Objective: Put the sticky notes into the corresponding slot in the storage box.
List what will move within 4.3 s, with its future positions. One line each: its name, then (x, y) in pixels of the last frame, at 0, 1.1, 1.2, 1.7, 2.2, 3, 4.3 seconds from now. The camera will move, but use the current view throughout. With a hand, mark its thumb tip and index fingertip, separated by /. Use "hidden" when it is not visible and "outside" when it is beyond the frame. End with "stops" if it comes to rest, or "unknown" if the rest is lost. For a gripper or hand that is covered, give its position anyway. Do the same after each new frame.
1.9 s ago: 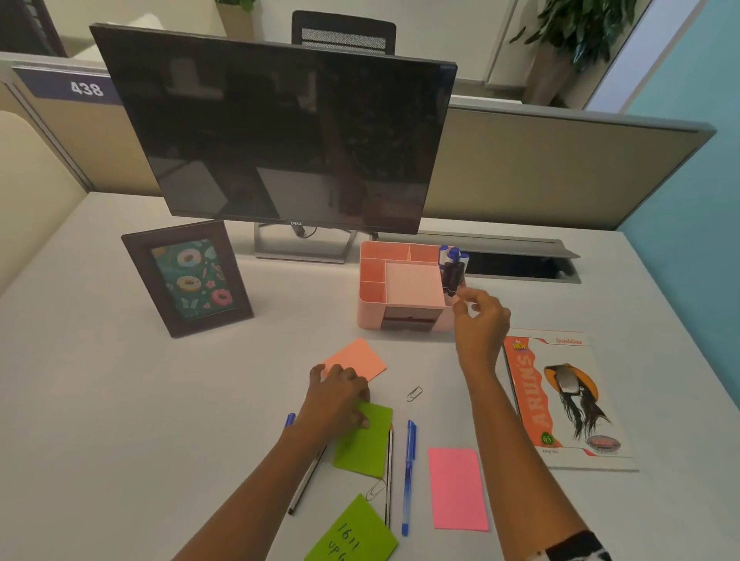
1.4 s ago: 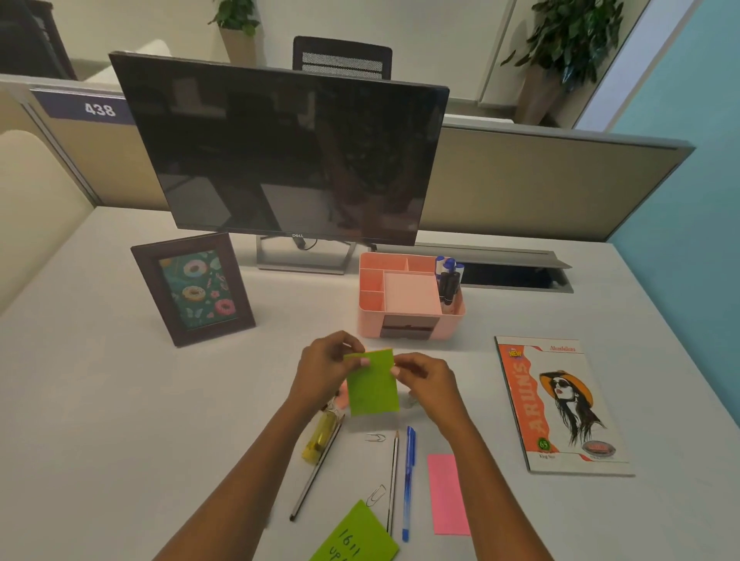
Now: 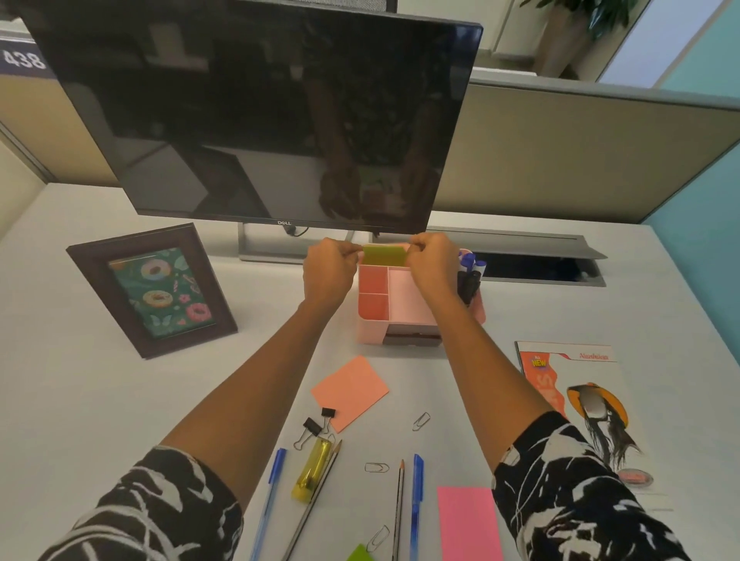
orange sticky note pad: (350, 392) (363, 394) (364, 393) (383, 354) (393, 237) (392, 265) (392, 265)
green sticky note pad with handwriting: (361, 554) (361, 554) (361, 554) (361, 554) (361, 554) (361, 554) outside
left hand: (361, 250)/(357, 246) (360, 380)/(343, 361) (359, 375)/(349, 362) (375, 335)/(371, 326) (367, 226)/(367, 224) (345, 278)/(339, 272) outside/(348, 544)
right hand: (413, 241)/(414, 237) (400, 396)/(398, 387) (402, 398)/(401, 388) (413, 352)/(415, 344) (428, 222)/(426, 215) (401, 270)/(410, 250) outside

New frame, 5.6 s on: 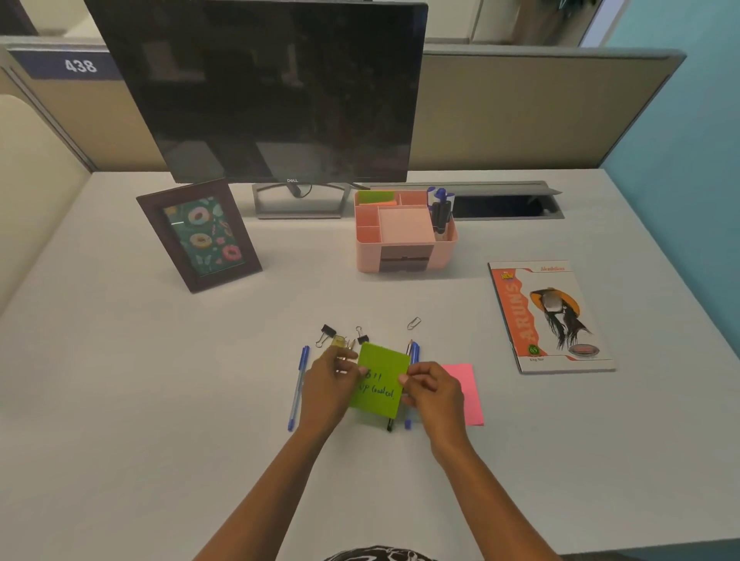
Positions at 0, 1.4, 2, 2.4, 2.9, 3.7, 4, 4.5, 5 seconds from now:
green sticky note pad with handwriting: (379, 381) (376, 194) stops
pink sticky note pad: (465, 393) (465, 393) (465, 393) (465, 393) (456, 393) (455, 400) (453, 377) (407, 247) (380, 174)
left hand: (364, 367)/(357, 359) (355, 184)/(351, 184) (373, 222)/(371, 221) (423, 309)/(422, 310) (452, 388)/(439, 367) (442, 394)/(426, 377) (429, 365)/(429, 357) (384, 239)/(387, 234) (357, 167)/(361, 164)
right hand: (402, 378)/(407, 377) (402, 178)/(400, 178) (412, 212)/(414, 210) (449, 295)/(451, 294) (469, 372)/(472, 364) (471, 392)/(473, 387) (464, 365)/(464, 365) (424, 240)/(422, 235) (403, 169)/(402, 161)

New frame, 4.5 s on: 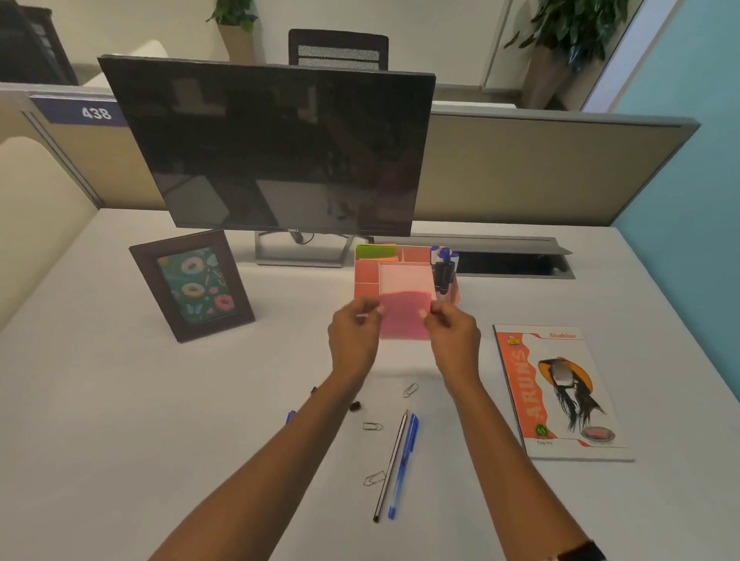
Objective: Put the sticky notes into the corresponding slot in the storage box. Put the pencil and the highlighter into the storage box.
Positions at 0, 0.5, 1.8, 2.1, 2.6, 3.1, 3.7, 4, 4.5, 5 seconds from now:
pink sticky note pad: (405, 315) (381, 234) (378, 259) stops
blue ballpoint pen: (404, 465) (404, 465) (404, 465) (404, 465) (404, 465) (402, 472) (394, 459) (384, 444) (375, 332) (369, 245)
blue ballpoint pen: (290, 418) (290, 418) (290, 418) (290, 418) (290, 418) (290, 418) (281, 421) (275, 460) (275, 460) (275, 454)
left hand: (380, 305)/(384, 299) (358, 226)/(361, 222) (370, 259)/(371, 257) (374, 297)/(377, 292) (390, 397)/(401, 395) (394, 454)/(395, 439) (279, 449)/(290, 428) (265, 429)/(264, 417) (284, 418)/(277, 417) (285, 412)/(279, 416)
right hand: (423, 309)/(422, 302) (405, 230)/(404, 221) (386, 262)/(384, 258) (382, 300)/(382, 294) (398, 403)/(398, 397) (405, 456)/(413, 450) (391, 450)/(398, 440) (383, 435)/(388, 428) (376, 328)/(383, 321) (370, 245)/(379, 235)

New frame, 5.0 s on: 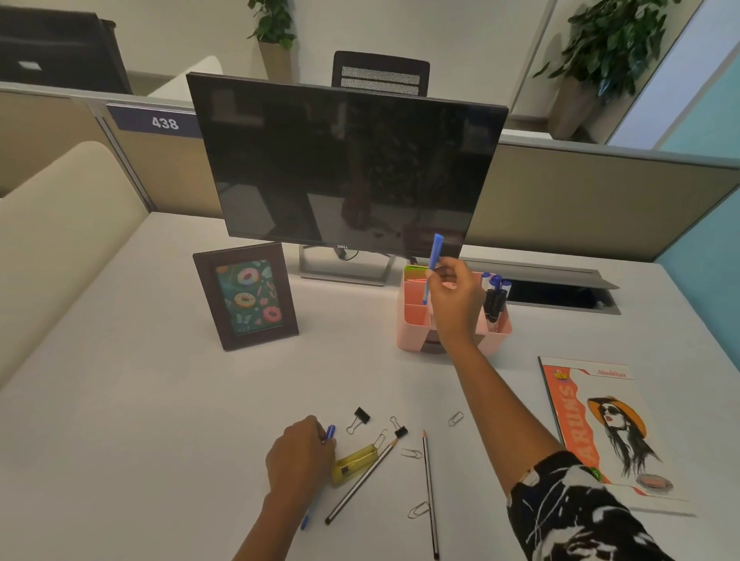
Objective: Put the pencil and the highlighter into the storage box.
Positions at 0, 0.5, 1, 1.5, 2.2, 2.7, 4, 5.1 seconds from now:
blue ballpoint pen: (431, 270) (412, 276) (408, 286) stops
blue ballpoint pen: (319, 474) (319, 451) (338, 400) (394, 387) (420, 317) (409, 276) (411, 285) (407, 284)
left hand: (331, 432)/(324, 435) (331, 415)/(322, 416) (346, 368)/(335, 371) (392, 359)/(389, 356) (419, 296)/(415, 293) (404, 259)/(397, 255) (411, 279)/(407, 276) (390, 454)/(388, 442)
right hand: (431, 270)/(439, 260) (411, 277)/(417, 275) (413, 295)/(414, 292) (399, 369)/(398, 364) (428, 389)/(427, 380) (470, 482)/(470, 466) stops

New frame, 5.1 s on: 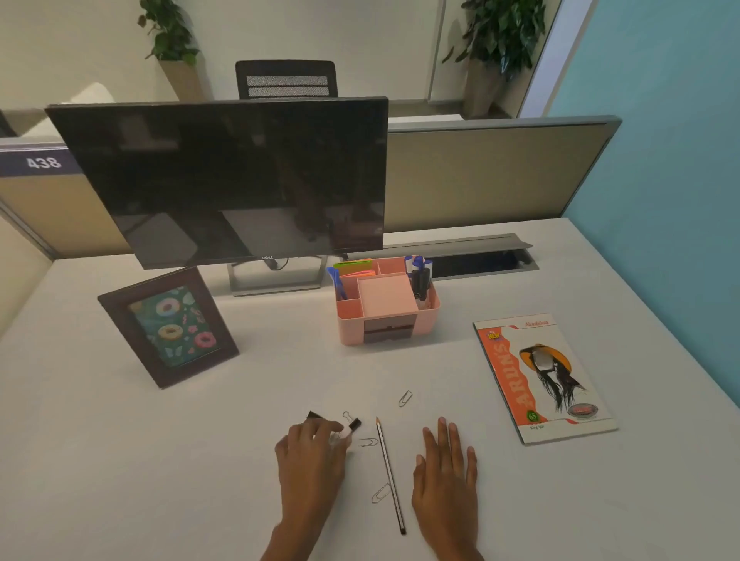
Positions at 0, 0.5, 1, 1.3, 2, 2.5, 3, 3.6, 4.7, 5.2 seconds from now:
black and silver striped pencil: hidden (344, 447) (349, 433) (345, 389) (334, 290) (337, 304) stops
black and silver striped pencil: (391, 475) (391, 475) (399, 466) (398, 467) (398, 463) (398, 463) (409, 436) (392, 400) (334, 291) (336, 303)
left hand: (345, 448)/(341, 438) (347, 474)/(339, 466) (349, 439)/(348, 440) (349, 384)/(347, 385) (320, 280)/(315, 271) (331, 298)/(324, 291) (355, 382)/(355, 376) (384, 388)/(383, 384) (331, 282)/(328, 275) (334, 298)/(329, 289)
right hand: (424, 458)/(427, 436) (403, 467)/(403, 461) (401, 472)/(400, 470) (404, 472)/(399, 467) (404, 464)/(398, 468) (407, 462)/(400, 469) (411, 448)/(410, 441) (394, 412)/(396, 404) (392, 464)/(391, 438) (390, 464)/(391, 437)

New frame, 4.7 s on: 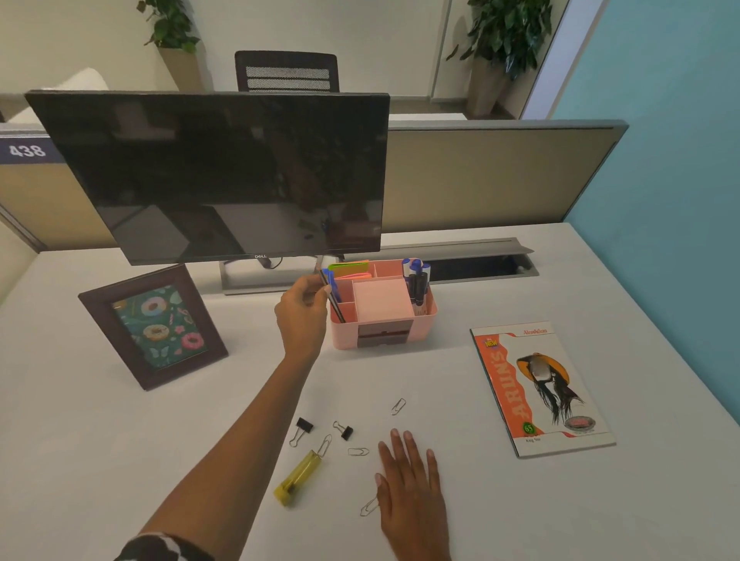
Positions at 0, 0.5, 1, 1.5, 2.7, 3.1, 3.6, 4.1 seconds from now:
yellow highlighter: (297, 478) (297, 478) (297, 478) (301, 475) (366, 373) (373, 313) (365, 296) (361, 298)
left hand: (325, 285)/(322, 277) (328, 301)/(322, 292) (305, 376)/(307, 369) (310, 466)/(305, 448) (365, 368)/(364, 362) (371, 316)/(368, 305) (363, 304)/(361, 294) (357, 317)/(355, 302)
right hand: (382, 475)/(383, 448) (381, 475)/(383, 447) (382, 465)/(380, 448) (376, 474)/(371, 456) (375, 376)/(378, 363) (382, 312)/(387, 303) (374, 289)/(377, 283) (372, 291)/(375, 287)

